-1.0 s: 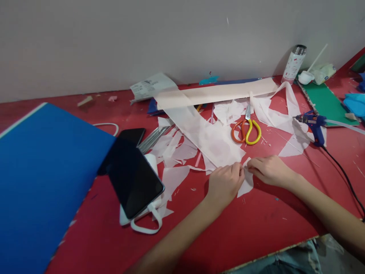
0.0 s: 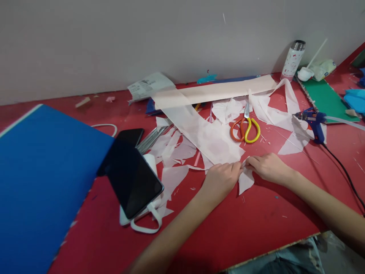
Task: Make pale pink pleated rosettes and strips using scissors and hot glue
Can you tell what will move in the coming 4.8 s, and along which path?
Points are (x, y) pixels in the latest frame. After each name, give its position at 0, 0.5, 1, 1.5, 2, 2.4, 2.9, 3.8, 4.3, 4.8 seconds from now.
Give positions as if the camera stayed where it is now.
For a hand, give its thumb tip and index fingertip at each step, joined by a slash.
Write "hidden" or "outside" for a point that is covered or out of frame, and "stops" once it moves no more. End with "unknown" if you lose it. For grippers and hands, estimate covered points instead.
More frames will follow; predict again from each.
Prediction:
right hand: (251, 165)/(251, 167) (256, 165)/(254, 167) (250, 166)/(249, 168) (251, 166)/(250, 168) (257, 163)/(257, 164) (251, 164)/(248, 165) (245, 167)/(246, 167) (254, 157)/(252, 161) (245, 168)/(247, 167) (245, 168)/(248, 167)

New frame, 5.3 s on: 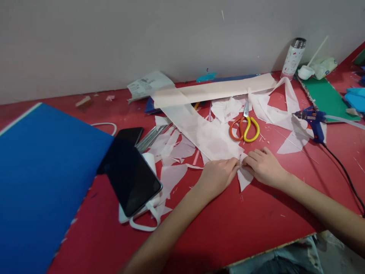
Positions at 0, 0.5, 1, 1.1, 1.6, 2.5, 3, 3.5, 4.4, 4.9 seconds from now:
small pale pink pleated fabric piece: (244, 174) (245, 173) (245, 173) (246, 174) (246, 172) (248, 176) (247, 175) (247, 182) stops
left hand: (238, 165)/(235, 168) (238, 166)/(235, 169) (238, 166)/(235, 169) (238, 166)/(236, 168) (239, 166)/(235, 168) (242, 169)/(239, 172) (241, 168)/(238, 171) (241, 172)/(240, 174) stops
right hand: (244, 164)/(247, 165) (244, 164)/(246, 166) (247, 164)/(247, 166) (247, 163)/(247, 165) (252, 158)/(252, 162) (249, 162)/(247, 166) (254, 153)/(254, 156) (248, 162)/(244, 167) (247, 166)/(245, 170) (250, 163)/(248, 167)

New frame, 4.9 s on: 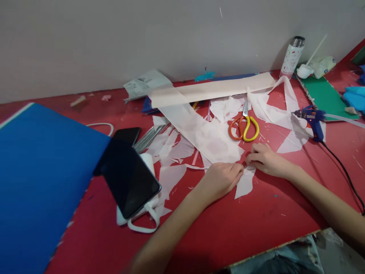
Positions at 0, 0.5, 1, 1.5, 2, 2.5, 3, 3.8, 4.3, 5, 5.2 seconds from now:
small pale pink pleated fabric piece: (245, 182) (246, 179) (242, 168) (242, 168) (243, 168) stops
left hand: (242, 172)/(239, 173) (242, 172)/(240, 172) (233, 163)/(231, 166) (235, 166)/(233, 166) stops
right hand: (249, 162)/(248, 166) (254, 155)/(253, 159) (244, 167)/(246, 166) (244, 166)/(247, 166) (246, 164)/(246, 166) (247, 162)/(249, 164) (241, 166)/(246, 166) (242, 163)/(247, 165) (248, 160)/(251, 164) (241, 163)/(246, 165) (240, 164)/(246, 165)

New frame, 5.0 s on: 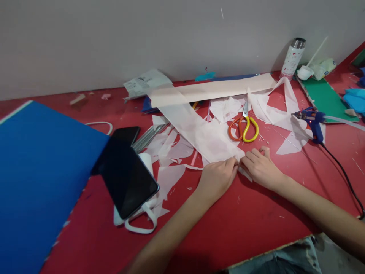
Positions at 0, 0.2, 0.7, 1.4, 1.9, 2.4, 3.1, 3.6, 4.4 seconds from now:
right hand: (240, 164)/(245, 166) (239, 165)/(245, 166) (247, 162)/(250, 165) (243, 165)/(247, 167) (244, 164)/(248, 166) (247, 161)/(250, 165) (254, 155)/(256, 159) (246, 165)/(247, 167) (248, 162)/(250, 165)

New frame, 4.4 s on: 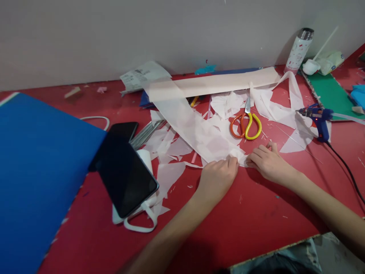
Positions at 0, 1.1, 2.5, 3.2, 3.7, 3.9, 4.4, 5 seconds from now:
small pale pink pleated fabric piece: (241, 158) (240, 158) (240, 157) (244, 158) (246, 158) (248, 159) stops
left hand: (232, 163)/(231, 168) (235, 162)/(232, 167) (234, 162)/(232, 167) (234, 163)/(232, 168) (237, 160)/(234, 162) (239, 163)/(238, 164) stops
right hand: (251, 160)/(252, 164) (251, 160)/(251, 164) (250, 159)/(250, 165) (258, 159)/(259, 165) (259, 149)/(257, 156) (252, 155)/(253, 162) stops

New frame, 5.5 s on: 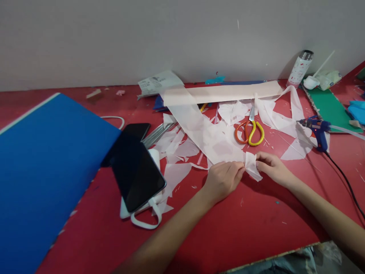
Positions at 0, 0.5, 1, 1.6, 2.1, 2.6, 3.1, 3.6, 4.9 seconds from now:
small pale pink pleated fabric piece: (252, 166) (251, 169) (249, 175) (255, 161) (256, 164) (250, 171) (246, 175) (228, 170) (229, 171)
left hand: (242, 169)/(243, 169) (243, 167)/(241, 169) (253, 187)/(245, 174) (232, 163)/(233, 165) (220, 154)/(215, 140) (243, 170)/(242, 153) (237, 165)/(238, 154) (221, 157)/(222, 150) (223, 158)/(224, 151)
right hand: (255, 165)/(255, 168) (252, 169)/(250, 173) (248, 174)/(255, 179) (255, 160)/(260, 167) (254, 163)/(253, 168) (249, 170)/(253, 184) (248, 169)/(255, 179) (256, 173)/(254, 175) (259, 188)/(259, 191)

